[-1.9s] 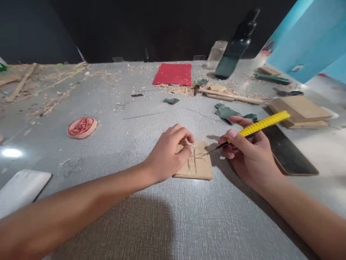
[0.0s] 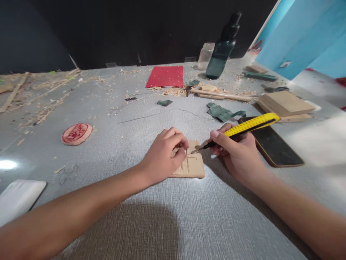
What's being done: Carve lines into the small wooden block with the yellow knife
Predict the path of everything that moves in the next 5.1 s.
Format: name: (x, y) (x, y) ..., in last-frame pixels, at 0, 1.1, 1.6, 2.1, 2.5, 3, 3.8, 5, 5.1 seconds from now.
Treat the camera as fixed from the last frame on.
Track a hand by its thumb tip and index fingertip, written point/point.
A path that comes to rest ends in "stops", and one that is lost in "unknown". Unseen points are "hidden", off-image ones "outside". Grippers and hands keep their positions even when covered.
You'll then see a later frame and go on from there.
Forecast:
left hand: (182, 148)/(188, 150) (182, 148)/(188, 151) (183, 143)/(190, 144) (171, 157)/(171, 166) (172, 157)/(172, 165) (169, 155)/(169, 163) (170, 155)/(172, 163) (173, 156)/(174, 166) (174, 156)/(174, 166)
right hand: (210, 133)/(218, 139) (208, 135)/(214, 138) (209, 134)/(217, 138) (213, 129)/(219, 135) (212, 130)/(217, 134) (223, 126)/(218, 136) (211, 131)/(215, 126) (220, 124)/(221, 135) (218, 126)/(219, 135)

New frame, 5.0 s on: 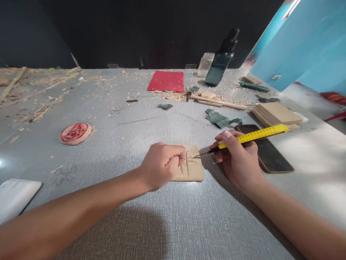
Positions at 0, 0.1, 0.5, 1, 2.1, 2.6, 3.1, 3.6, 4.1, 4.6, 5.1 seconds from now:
yellow utility knife: (242, 139) (241, 140) (238, 139) (238, 140) (239, 140) (238, 139) (237, 139) (236, 139) (227, 135) (225, 136) (229, 135)
left hand: (174, 160)/(174, 169) (174, 160)/(174, 169) (176, 163)/(176, 172) (177, 164)/(176, 171) (177, 165)/(177, 173) stops
right hand: (220, 130)/(219, 140) (217, 132)/(217, 141) (218, 131)/(220, 141) (216, 132)/(219, 142) (216, 132)/(221, 142) (216, 132)/(222, 141) (210, 136)/(213, 140) (213, 133)/(217, 137) (210, 134)/(207, 135) (205, 140)/(203, 138) (208, 134)/(213, 135)

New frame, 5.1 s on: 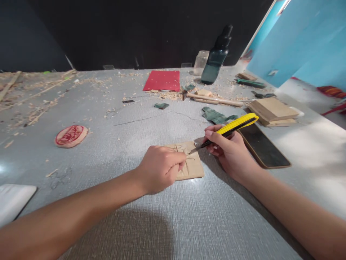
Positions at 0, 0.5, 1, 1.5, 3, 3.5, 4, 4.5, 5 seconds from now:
left hand: (175, 164)/(174, 172) (175, 165)/(174, 172) (175, 165)/(175, 172) (175, 165)/(175, 173) (175, 166)/(177, 174) (174, 165)/(176, 173) (187, 172)/(210, 171) (188, 172)/(215, 168) (175, 162)/(199, 140)
right hand: (204, 131)/(208, 132) (206, 133)/(211, 134) (202, 135)/(207, 134) (205, 133)/(214, 122) (200, 139)/(205, 134) (203, 136)/(207, 132) stops

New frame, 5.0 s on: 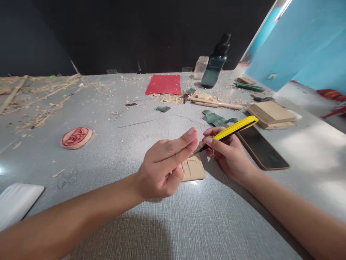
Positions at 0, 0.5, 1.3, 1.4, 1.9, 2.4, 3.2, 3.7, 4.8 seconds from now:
left hand: (178, 163)/(200, 142) (181, 161)/(205, 139) (172, 158)/(176, 167) (173, 158)/(176, 167) (172, 160)/(175, 168) (177, 153)/(184, 144) (201, 181)/(194, 174) (197, 174)/(197, 170) (196, 176)/(197, 176)
right hand: (204, 138)/(207, 134) (204, 139)/(207, 134) (202, 140)/(206, 135) (203, 140)/(206, 135) (206, 137)/(209, 134) (209, 135)/(213, 132) stops

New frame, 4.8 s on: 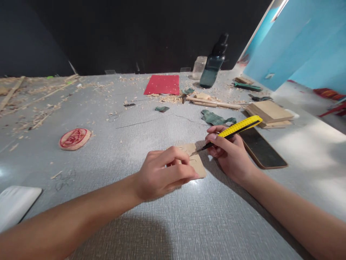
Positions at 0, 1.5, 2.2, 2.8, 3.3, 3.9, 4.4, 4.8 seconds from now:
left hand: (195, 176)/(196, 175) (183, 143)/(177, 142) (182, 144)/(175, 143) (183, 144)/(179, 145) (179, 141)/(178, 140) (167, 157)/(163, 162) stops

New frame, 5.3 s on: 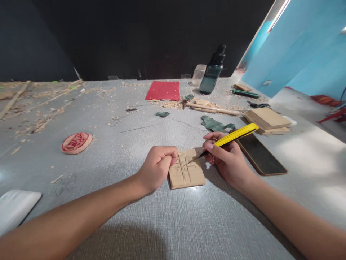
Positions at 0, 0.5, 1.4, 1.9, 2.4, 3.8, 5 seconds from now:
left hand: (169, 161)/(166, 167) (184, 176)/(203, 171) (190, 180)/(205, 178) (190, 181)/(204, 179) (188, 180)/(206, 179) (183, 159)/(193, 151) (197, 184)/(196, 184)

